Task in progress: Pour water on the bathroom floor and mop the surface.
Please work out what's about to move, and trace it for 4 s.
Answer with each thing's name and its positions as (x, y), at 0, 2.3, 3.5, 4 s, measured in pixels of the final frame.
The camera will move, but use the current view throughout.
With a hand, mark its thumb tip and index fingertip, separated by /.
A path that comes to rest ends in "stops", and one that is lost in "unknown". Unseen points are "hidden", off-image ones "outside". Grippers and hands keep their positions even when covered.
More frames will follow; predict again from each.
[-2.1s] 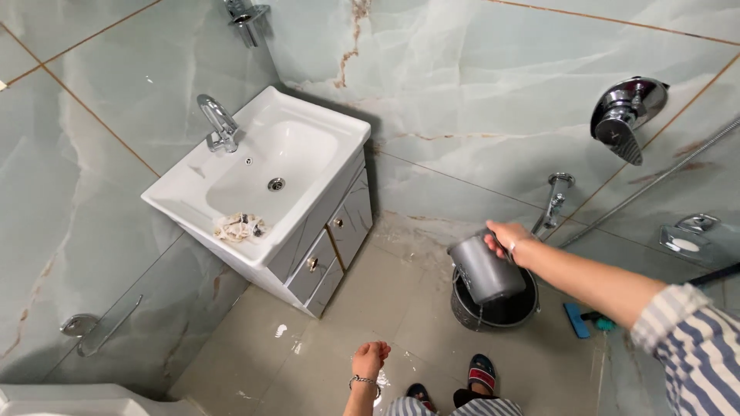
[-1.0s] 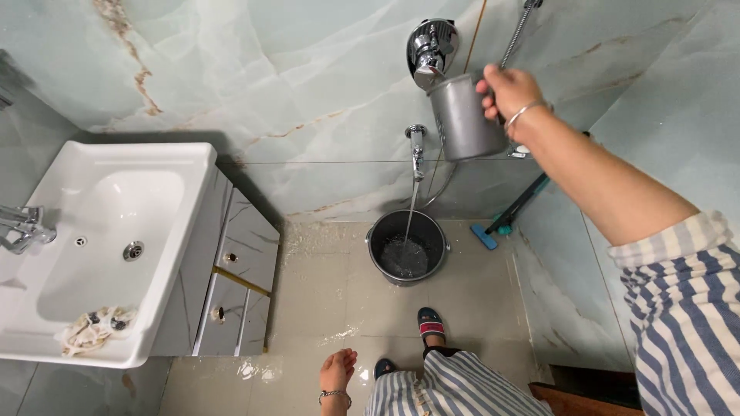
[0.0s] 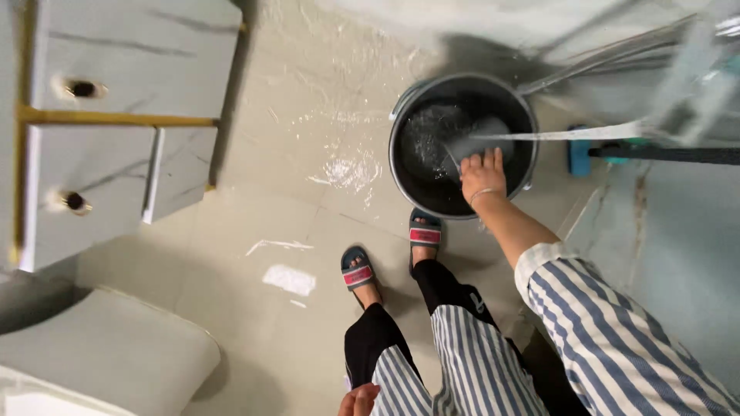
grey plastic mug: (480, 144) outside outside (438, 281)
left hand: (359, 386)/(369, 386) outside outside outside
right hand: (463, 172)/(468, 162) outside outside (451, 294)/(482, 255)

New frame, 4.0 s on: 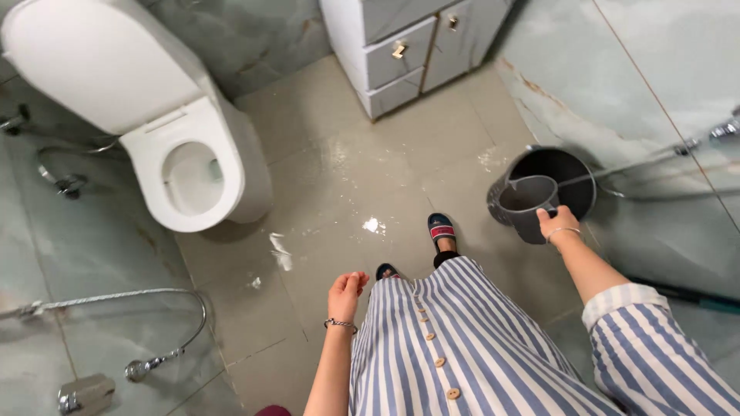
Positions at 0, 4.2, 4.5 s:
grey plastic mug: (531, 207) (270, 303) (411, 215)
right hand: (539, 210)/(558, 210) (230, 307)/(255, 295) (389, 208)/(401, 202)

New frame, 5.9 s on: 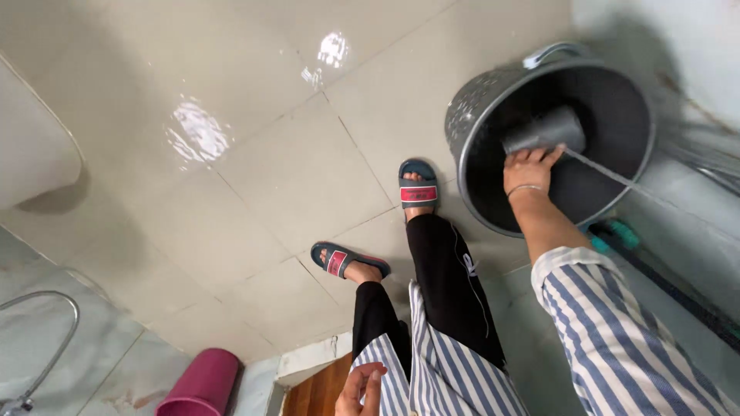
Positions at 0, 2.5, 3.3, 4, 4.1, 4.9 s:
grey plastic mug: (546, 134) outside outside (471, 280) (499, 267) (493, 143)
left hand: (373, 373)/(378, 369) outside outside outside outside (358, 344)/(361, 340)
right hand: (511, 167)/(518, 151) outside unknown

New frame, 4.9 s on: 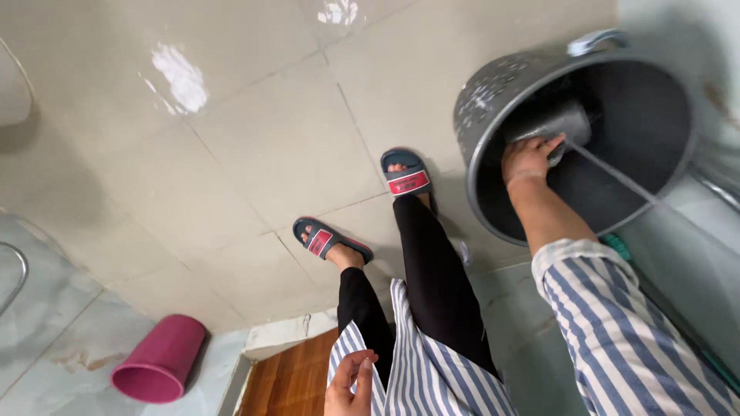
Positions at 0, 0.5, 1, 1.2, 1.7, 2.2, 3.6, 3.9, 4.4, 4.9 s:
grey plastic mug: (553, 128) (556, 146) (408, 215) outside hidden outside (517, 362) (545, 370) (707, 356) outside
left hand: (365, 359)/(368, 353) (354, 395)/(359, 385) outside outside outside outside outside outside outside outside
right hand: (512, 159)/(520, 143) (550, 181)/(550, 179) (412, 249)/(454, 215) outside unknown

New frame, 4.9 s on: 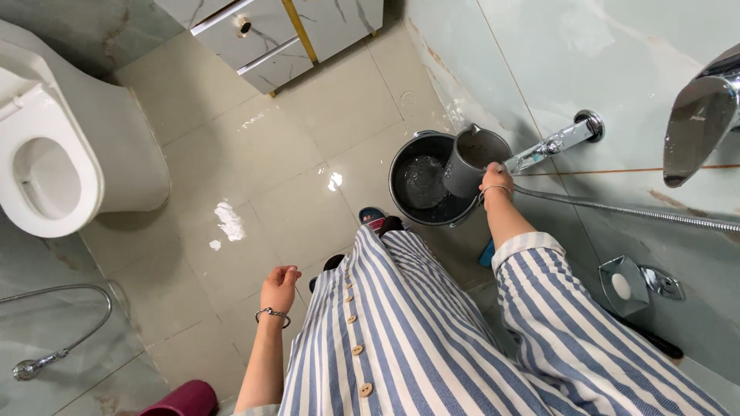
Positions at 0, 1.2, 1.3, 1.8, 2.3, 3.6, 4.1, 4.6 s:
grey plastic mug: (475, 161) (468, 176) (467, 176) (465, 174) (466, 178) (438, 184) (439, 177) (440, 158)
left hand: (293, 269)/(294, 271) (289, 257)/(291, 259) (288, 256)/(290, 258) (291, 250)/(292, 253) (294, 231)/(295, 235) (203, 151)/(210, 157) (234, 67)/(235, 75) (277, 12)/(273, 15)
right hand: (496, 164)/(489, 170) (478, 186)/(475, 197) (477, 186)/(474, 195) (473, 187)/(470, 196) (472, 193)/(467, 203) (441, 199)/(436, 203) (440, 189)/(434, 194) (438, 170)/(430, 174)

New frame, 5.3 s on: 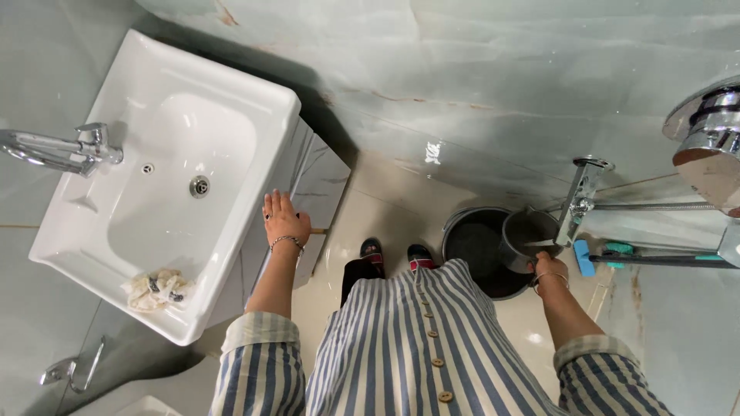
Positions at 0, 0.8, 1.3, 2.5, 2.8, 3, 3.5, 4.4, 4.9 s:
grey plastic mug: (530, 239) (331, 136) (371, 209) (220, 76) (319, 169) (367, 228) (398, 171) (508, 258) (499, 226)
left hand: (300, 216)/(284, 193) (279, 170)/(267, 153) (283, 154)/(292, 157) (275, 147)/(285, 164) (270, 167)/(271, 173) (272, 177)/(268, 173) (292, 202)/(266, 172) (289, 221)/(251, 211) unknown
right hand: (540, 252)/(534, 258) (353, 128)/(366, 151) (382, 204)/(401, 222) (221, 53)/(250, 79) (324, 175)/(340, 183) (355, 199)/(372, 213) (411, 167)/(417, 187) (485, 261)/(501, 265) (481, 245)/(485, 235)

